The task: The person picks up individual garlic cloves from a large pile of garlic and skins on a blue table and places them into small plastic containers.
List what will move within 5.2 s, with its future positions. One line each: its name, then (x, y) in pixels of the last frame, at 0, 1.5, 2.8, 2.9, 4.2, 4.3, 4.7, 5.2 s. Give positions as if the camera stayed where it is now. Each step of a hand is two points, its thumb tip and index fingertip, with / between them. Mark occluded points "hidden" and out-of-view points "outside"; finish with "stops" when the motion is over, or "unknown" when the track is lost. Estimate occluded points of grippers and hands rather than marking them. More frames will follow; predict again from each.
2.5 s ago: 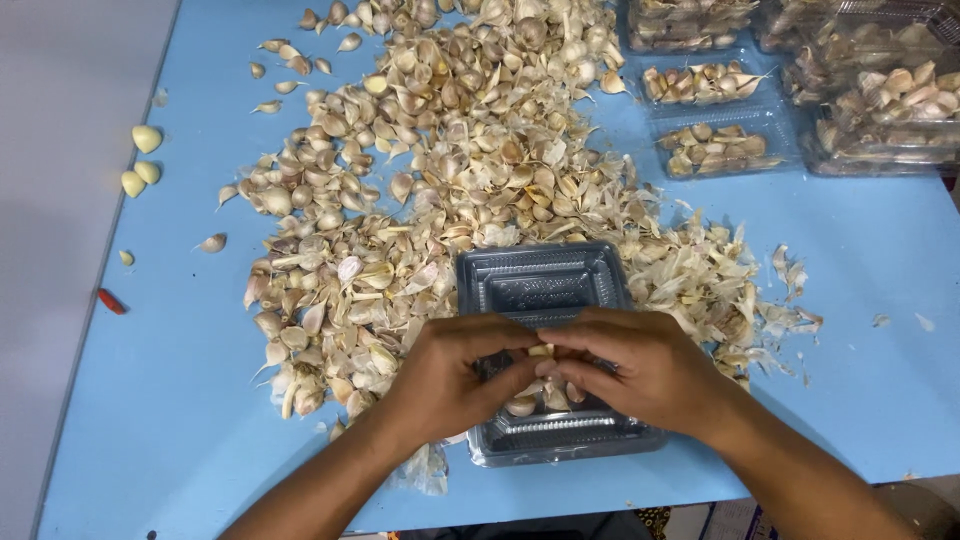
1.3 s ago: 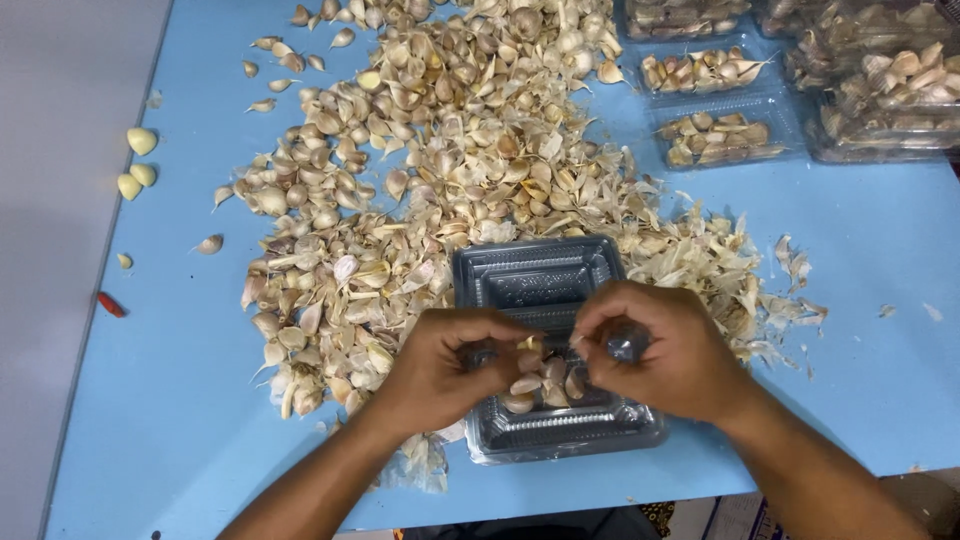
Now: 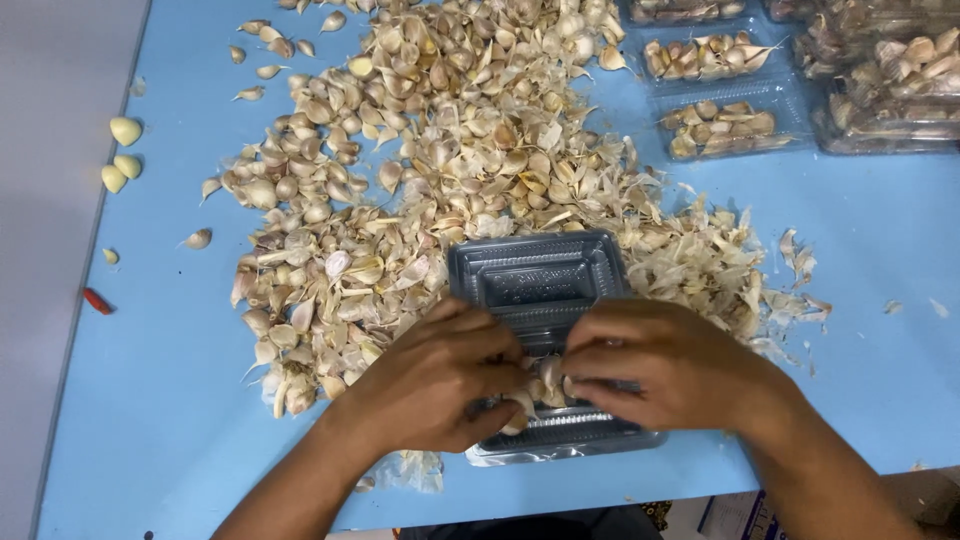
large pinkish garlic clove: hidden (379, 177) (559, 348) (559, 357) (535, 375) (544, 370) (548, 365) (557, 374)
left hand: (524, 410)/(530, 390) (432, 296)/(434, 277) (544, 379)/(548, 340) (547, 376)/(557, 350) (471, 292)/(464, 277) stops
right hand: (570, 386)/(556, 376) (411, 193)/(401, 183) (553, 373)/(566, 357) (543, 387)/(563, 361) (580, 376)/(576, 370) (569, 385)/(557, 364) (561, 378)/(547, 367) (553, 401)/(560, 389)

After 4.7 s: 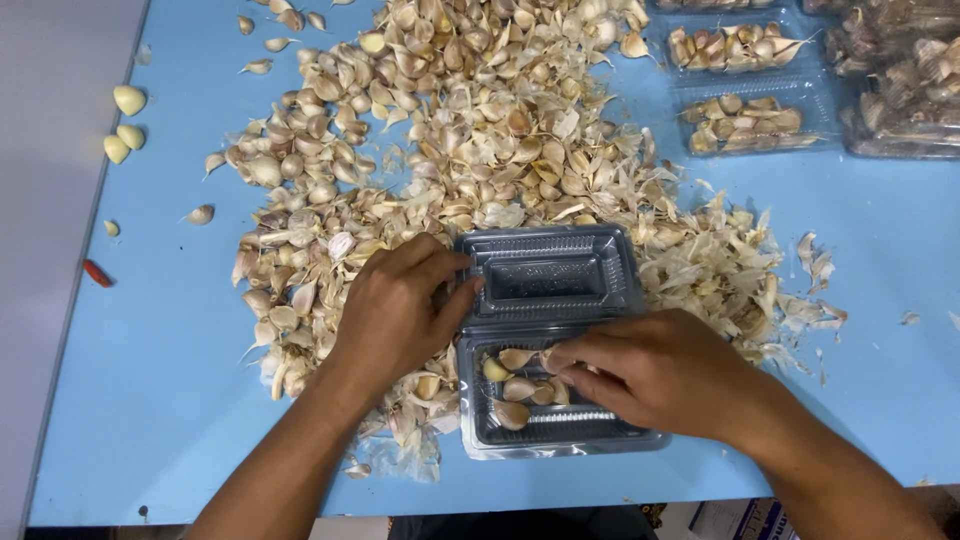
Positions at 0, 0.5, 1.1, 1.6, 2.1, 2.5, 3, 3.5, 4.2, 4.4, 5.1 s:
large pinkish garlic clove: (554, 360) (562, 369) (571, 380) (573, 385) stops
small tan garlic clove: (559, 390) (558, 388) (572, 414) stops
cream garlic clove: hidden hidden hidden hidden hidden hidden hidden hidden (562, 134) (569, 127) (563, 371)
left hand: (477, 285)/(471, 264) (477, 283)/(470, 264) (474, 285)/(470, 264) (472, 287)/(470, 270) (472, 294)/(470, 272) (472, 293)/(470, 272) (469, 290)/(472, 267) (472, 292)/(475, 266) (471, 290)/(474, 267) (471, 293)/(474, 271) (562, 375)/(569, 363)
right hand: (567, 375)/(554, 363) (558, 397)/(565, 385) (565, 371)/(598, 374) (559, 368)/(561, 348) (534, 166)/(511, 115) (522, 155)/(511, 117) (543, 157)/(524, 142) (559, 152)/(541, 145) (567, 146)/(552, 146) (563, 142)/(550, 132) (551, 405)/(543, 307)

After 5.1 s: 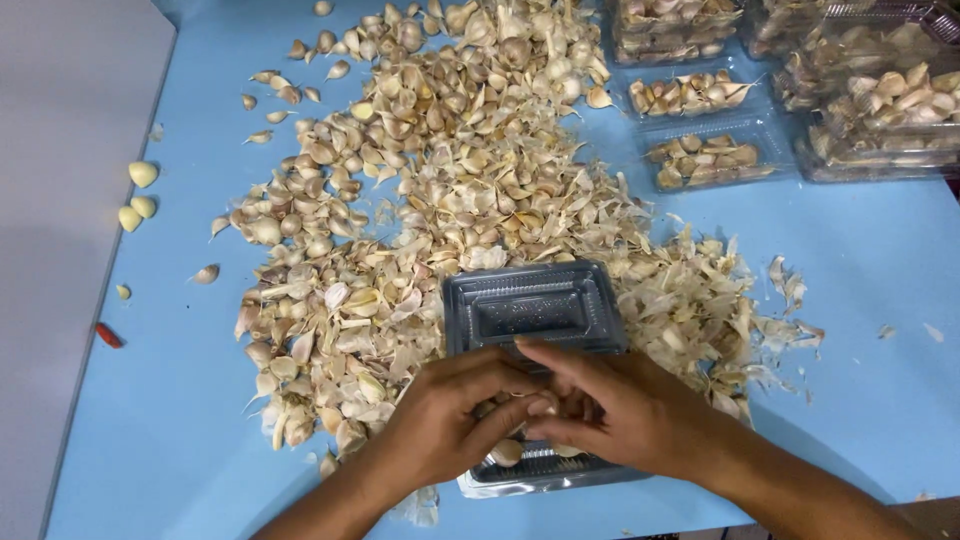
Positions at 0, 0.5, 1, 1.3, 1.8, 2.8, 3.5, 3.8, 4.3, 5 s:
plump pale garlic clove: hidden hidden hidden hidden hidden (537, 210) (552, 341) (540, 391) (538, 397) hidden
orange-tinted garlic clove: hidden hidden hidden hidden hidden (546, 196) (571, 329) (568, 379) (586, 384) (584, 389)
left hand: (541, 405)/(547, 393) (532, 395)/(530, 388) (528, 406)/(516, 402) (536, 433)/(539, 421) (530, 438)/(530, 428) (529, 434)/(522, 429) (508, 396)/(505, 348) (521, 418)/(524, 386) (525, 407)/(529, 407) (543, 428)/(554, 416)
right hand: (539, 437)/(521, 341) (553, 423)/(546, 388) (545, 424)/(550, 410) (553, 406)/(548, 372) (554, 195)/(532, 188) (539, 227)/(524, 210) (554, 373)/(540, 349) (548, 422)/(551, 397) (588, 407)/(558, 377) (574, 442)/(569, 424)

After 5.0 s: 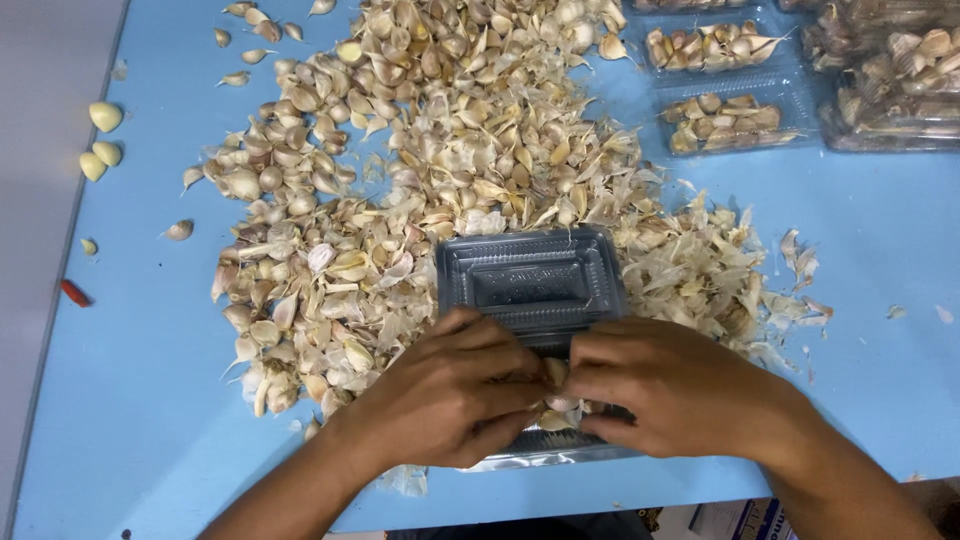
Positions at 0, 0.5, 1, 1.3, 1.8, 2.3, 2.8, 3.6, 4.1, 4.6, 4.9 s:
slim pale garlic clove: hidden hidden hidden hidden hidden hidden hidden (516, 143) (533, 148) (487, 398) (478, 402)
left hand: (543, 408)/(554, 394) (537, 412)/(549, 399) (543, 429)/(548, 409) (541, 429)/(546, 412) (540, 429)/(545, 406) (513, 352)/(511, 328) (504, 357)/(506, 342) (501, 381)/(506, 344) (488, 374)/(500, 345) (475, 338)/(480, 329) (475, 333)/(480, 324)
right hand: (572, 420)/(568, 401) (640, 343)/(629, 336) (575, 396)/(593, 398) (572, 394)/(596, 399) (640, 339)/(642, 344) (692, 251)/(662, 214) (654, 237)/(647, 216) (532, 176)/(526, 166) (543, 156)/(540, 146) (501, 393)/(506, 393) (483, 414)/(488, 400)

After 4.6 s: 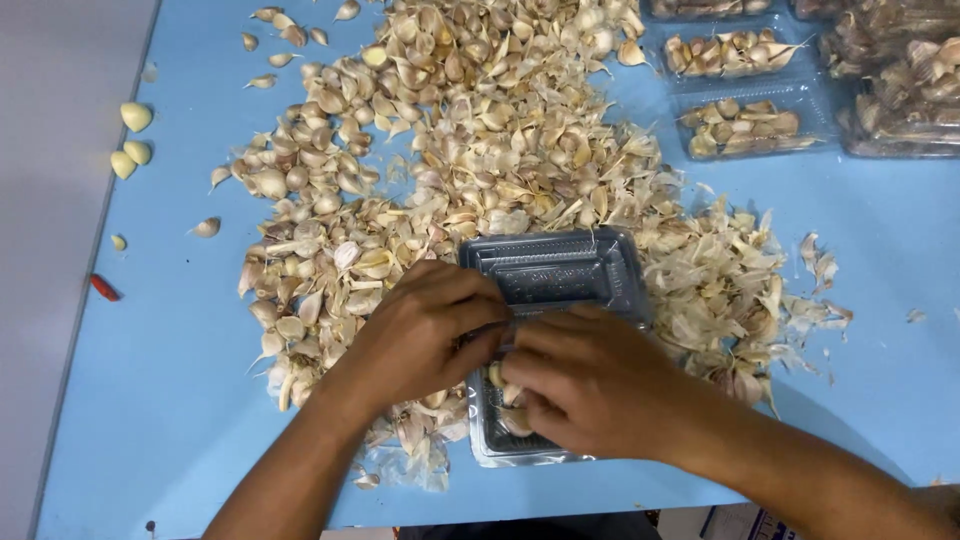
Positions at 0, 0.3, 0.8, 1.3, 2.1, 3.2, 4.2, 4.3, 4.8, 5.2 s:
round beige garlic clove: hidden hidden hidden hidden (596, 124) (609, 359) stops
whitish garlic clove: hidden hidden hidden hidden hidden hidden hidden hidden (569, 134) (599, 231)
left hand: (503, 332)/(507, 323) (503, 328)/(507, 319) (481, 302)/(463, 300) (478, 302)/(462, 305) (478, 301)/(462, 304) (502, 316)/(490, 304) (548, 412)/(552, 388) (548, 411)/(552, 389) (549, 414)/(556, 388) (539, 398)/(544, 375)
right hand: (527, 387)/(533, 387) (510, 408)/(514, 395) (583, 302)/(573, 278) (596, 160)/(585, 151) (587, 149)/(585, 150) (630, 378)/(612, 379) (555, 178)/(553, 171) (550, 165)/(549, 161) (566, 142)/(564, 148) (604, 240)/(602, 225)

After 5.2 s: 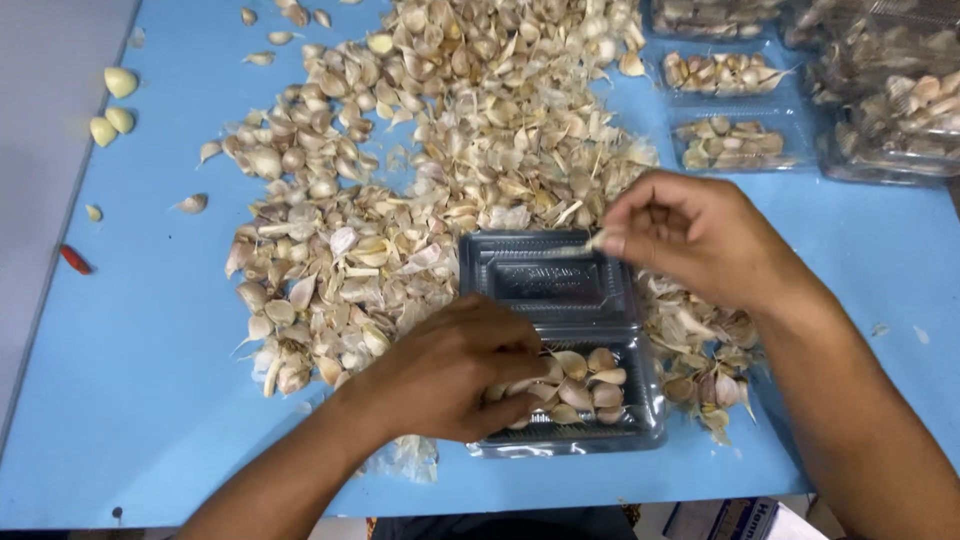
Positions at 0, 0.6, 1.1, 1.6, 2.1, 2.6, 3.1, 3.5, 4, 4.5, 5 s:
whitish garlic clove: (603, 240) (549, 378) (563, 392) (541, 425) (543, 428) stops
small ivory garlic clove: hidden hidden hidden hidden hidden hidden (583, 199) (602, 194) (523, 333) (533, 327) (540, 347)
left hand: (541, 398)/(546, 376) (544, 386)/(552, 373) (545, 402)/(560, 396) (501, 320)/(504, 307) (471, 289)/(480, 269) (547, 404)/(548, 376) (543, 419)/(549, 386) (547, 410)/(543, 387) (544, 355)/(549, 315) (541, 351)/(536, 321) (547, 362)/(552, 337)
right hand: (610, 249)/(608, 233) (559, 392)/(547, 370) (583, 395)/(561, 381) (545, 438)/(555, 432) (558, 436)/(562, 437) (602, 332)/(597, 307) (585, 233)/(598, 230) (618, 203)/(605, 192) (545, 357)/(535, 325) (559, 339)/(558, 316) (577, 343)/(564, 351)

